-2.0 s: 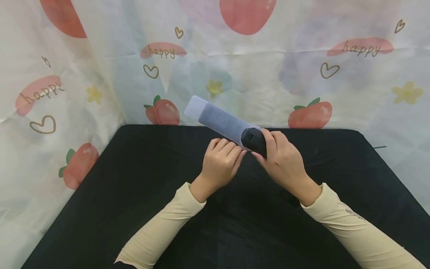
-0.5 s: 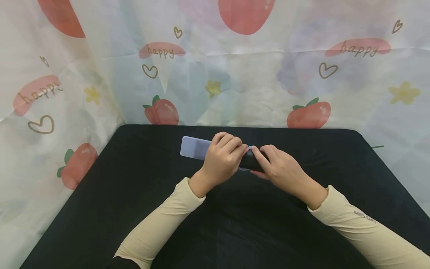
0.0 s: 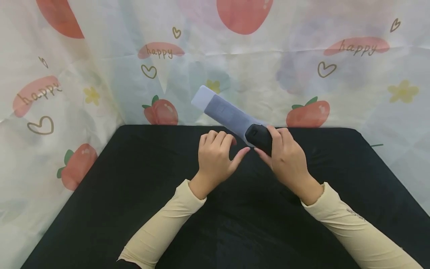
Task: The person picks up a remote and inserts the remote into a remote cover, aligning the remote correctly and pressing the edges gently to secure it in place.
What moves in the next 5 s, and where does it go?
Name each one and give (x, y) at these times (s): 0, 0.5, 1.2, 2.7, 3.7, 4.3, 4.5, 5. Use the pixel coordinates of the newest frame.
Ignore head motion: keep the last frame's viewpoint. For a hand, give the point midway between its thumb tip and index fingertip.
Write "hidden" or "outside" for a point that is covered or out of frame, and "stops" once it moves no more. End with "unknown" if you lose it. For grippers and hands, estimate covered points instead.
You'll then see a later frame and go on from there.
black remote control: (241, 125) (238, 131) (235, 132) (243, 152) (236, 127) stops
translucent silicone remote cover: (228, 116) (225, 120) (223, 123) (228, 150) (228, 116) (230, 116) (230, 118) (231, 121)
left hand: (247, 146) (245, 146) (251, 151) (246, 148) (240, 138) (241, 141) (243, 144) (248, 147)
right hand: (268, 137) (265, 147) (262, 145) (272, 148) (263, 146) stops

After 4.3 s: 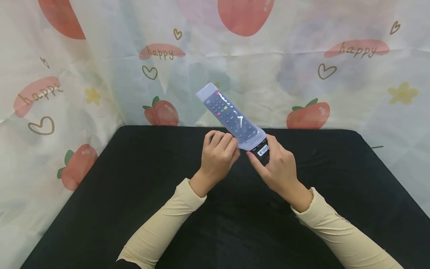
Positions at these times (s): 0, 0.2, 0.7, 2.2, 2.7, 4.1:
black remote control: (239, 128) (237, 128) (236, 128) (243, 153) (240, 154) (241, 142)
translucent silicone remote cover: (230, 117) (230, 119) (232, 122) (229, 152) (227, 151) (232, 136)
left hand: (242, 142) (244, 145) (249, 148) (250, 148) (251, 152) (248, 147)

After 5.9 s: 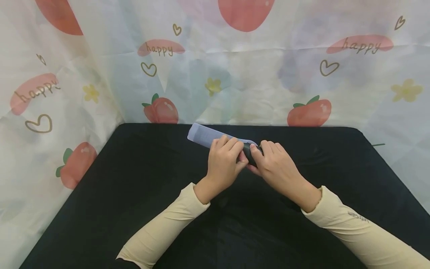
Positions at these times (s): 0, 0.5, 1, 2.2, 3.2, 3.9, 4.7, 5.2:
black remote control: (237, 145) (237, 137) (234, 128) (236, 135) (239, 166) (237, 165) (239, 159) (238, 155)
translucent silicone remote cover: (226, 140) (231, 132) (228, 122) (230, 132) (235, 165) (233, 164) (235, 159) (233, 155)
left hand: (247, 150) (247, 149) (242, 147) (244, 148) (229, 157) (239, 159) (242, 149) (230, 152)
right hand: (256, 153) (263, 145) (261, 142) (261, 142) (273, 175) (267, 174) (269, 166) (271, 165)

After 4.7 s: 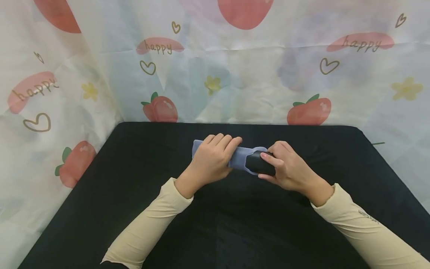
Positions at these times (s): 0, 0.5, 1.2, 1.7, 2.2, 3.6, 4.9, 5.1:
black remote control: (238, 158) (237, 154) (240, 152) (238, 156) (228, 156) (232, 173) (230, 160) (227, 161)
translucent silicone remote cover: (234, 158) (232, 154) (235, 153) (235, 157) (224, 157) (230, 171) (227, 160) (224, 162)
left hand: (241, 148) (229, 151) (230, 155) (229, 160) (220, 155) (241, 162) stops
right hand: (268, 165) (271, 164) (282, 152) (289, 154) (316, 143) (275, 193) (272, 173) (270, 175)

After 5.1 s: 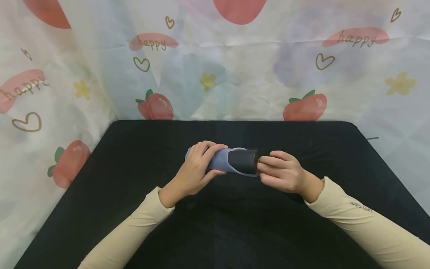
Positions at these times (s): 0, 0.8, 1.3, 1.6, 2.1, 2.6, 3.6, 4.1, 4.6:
black remote control: (223, 159) (218, 163) (220, 166) (219, 162) (221, 169) (219, 171) (219, 173) (222, 165) (231, 164)
translucent silicone remote cover: (220, 160) (216, 163) (219, 166) (219, 162) (221, 169) (219, 171) (220, 173) (222, 165) (231, 164)
left hand: (234, 159) (230, 163) (233, 167) (232, 162) (233, 170) (231, 173) (233, 175) (238, 165) (245, 164)
right hand: (267, 173) (262, 175) (271, 171) (269, 172) (269, 176) (267, 168) (268, 170) (269, 172) (261, 164)

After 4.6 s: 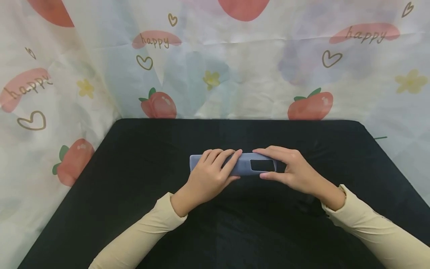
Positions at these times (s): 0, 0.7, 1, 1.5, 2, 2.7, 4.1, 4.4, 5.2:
black remote control: (234, 164) (234, 166) (231, 167) (231, 177) (229, 174) (232, 175) (236, 168) (234, 167) (240, 164)
translucent silicone remote cover: (234, 164) (234, 166) (231, 167) (231, 177) (229, 174) (232, 175) (236, 168) (234, 167) (240, 164)
left hand: (248, 164) (247, 166) (244, 167) (243, 176) (241, 176) (243, 176) (254, 167) (251, 166) (248, 160)
right hand: (264, 165) (276, 175) (275, 176) (276, 186) (275, 190) (270, 181) (271, 176) (268, 174) (265, 161)

